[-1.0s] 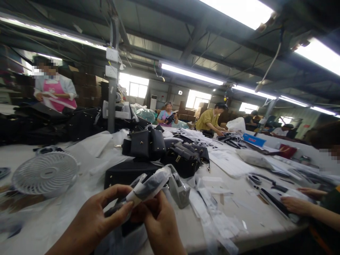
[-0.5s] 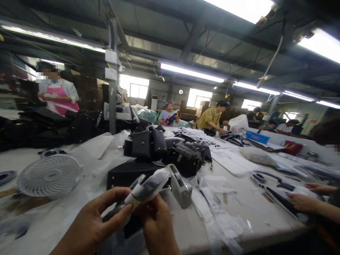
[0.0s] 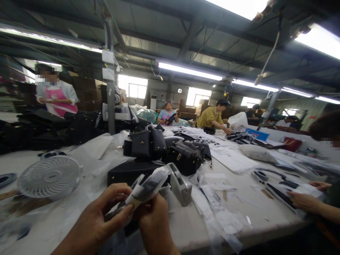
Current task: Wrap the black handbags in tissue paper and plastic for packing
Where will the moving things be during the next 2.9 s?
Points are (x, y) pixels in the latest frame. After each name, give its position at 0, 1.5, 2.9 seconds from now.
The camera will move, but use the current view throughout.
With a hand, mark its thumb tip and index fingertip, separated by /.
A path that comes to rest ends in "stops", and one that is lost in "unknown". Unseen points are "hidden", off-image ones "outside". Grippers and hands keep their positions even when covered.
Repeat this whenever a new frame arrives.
coiled strap in plastic wrap: (144, 190) (129, 186) (125, 163)
black handbag wrapped in tissue: (129, 232) (129, 232) (137, 197)
left hand: (134, 204)/(131, 195) (99, 185)/(114, 173) (116, 186)/(116, 184)
right hand: (135, 207)/(133, 197) (133, 183)/(125, 171) (128, 157)/(123, 149)

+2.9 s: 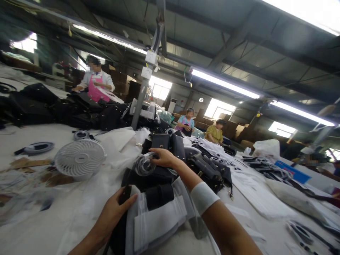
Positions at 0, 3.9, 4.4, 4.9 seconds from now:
coiled strap in plastic wrap: (145, 164) (149, 172) stops
clear plastic sleeve: hidden outside (214, 247) outside
right hand: (152, 160)/(148, 150) (227, 240)/(226, 243) outside/(207, 254) unknown

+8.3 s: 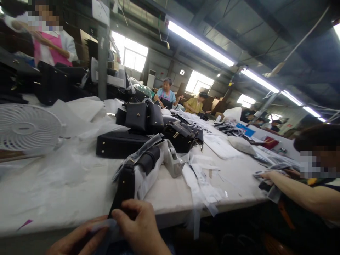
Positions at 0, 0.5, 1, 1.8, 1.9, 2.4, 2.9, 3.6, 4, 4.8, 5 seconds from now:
black handbag wrapped in tissue: (139, 172) (133, 171) (129, 174) (131, 174) (131, 173) (133, 172) (133, 173) (133, 172) (132, 172) stops
right hand: (113, 213)/(113, 217) (111, 214)/(111, 224) (108, 213)/(106, 221) (107, 214)/(107, 223) (107, 214)/(108, 223) (109, 215)/(109, 225) (106, 215)/(106, 225) (109, 215)/(110, 226) (111, 214)/(109, 221) (109, 212)/(108, 216) (107, 213)/(105, 217)

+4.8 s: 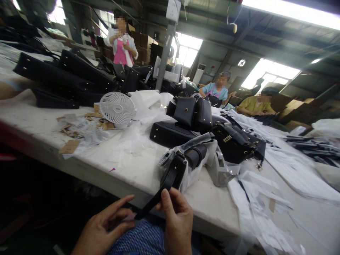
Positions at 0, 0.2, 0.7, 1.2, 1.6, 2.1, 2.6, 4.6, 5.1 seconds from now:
black handbag wrapped in tissue: (184, 164) (184, 164) (183, 164) (184, 165) (187, 165) (187, 163) (183, 161) (193, 169) (197, 168)
clear plastic sleeve: (121, 228) (121, 228) (122, 229) (140, 217) (155, 202) (155, 196) (157, 190) hidden hidden
left hand: (133, 220)/(132, 197) (133, 222)/(132, 199) (134, 222)/(133, 198) (151, 199)/(148, 184) (169, 175)/(161, 163) (161, 160)/(161, 161) (169, 169)/(166, 170) unknown
right hand: (164, 190)/(160, 192) (162, 190)/(158, 192) (161, 189)/(157, 193) (163, 191)/(159, 189) (163, 199)/(158, 191) (167, 177)/(161, 177) (169, 174)/(161, 180) (177, 183)/(176, 177) (187, 178)/(189, 170)

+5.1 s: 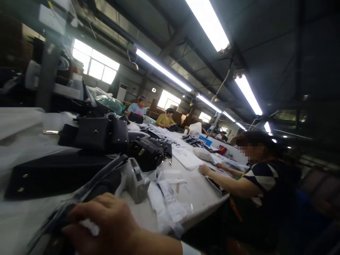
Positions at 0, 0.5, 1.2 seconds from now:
black handbag wrapped in tissue: (85, 209) (82, 212) (78, 213)
right hand: (63, 237)/(69, 221) outside outside

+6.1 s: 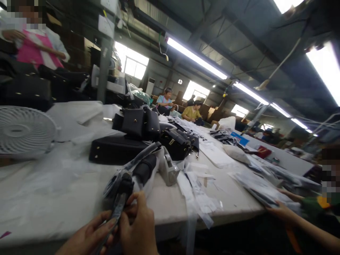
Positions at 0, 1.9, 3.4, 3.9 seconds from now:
black handbag wrapped in tissue: (135, 177) (132, 162) hidden hidden
clear plastic sleeve: hidden (197, 191) (197, 191) (206, 206)
left hand: (116, 220)/(117, 222) (101, 142)/(100, 139) unknown
right hand: (120, 213)/(124, 203) (164, 166)/(163, 145) (185, 181)/(185, 180) (190, 175)/(191, 175)

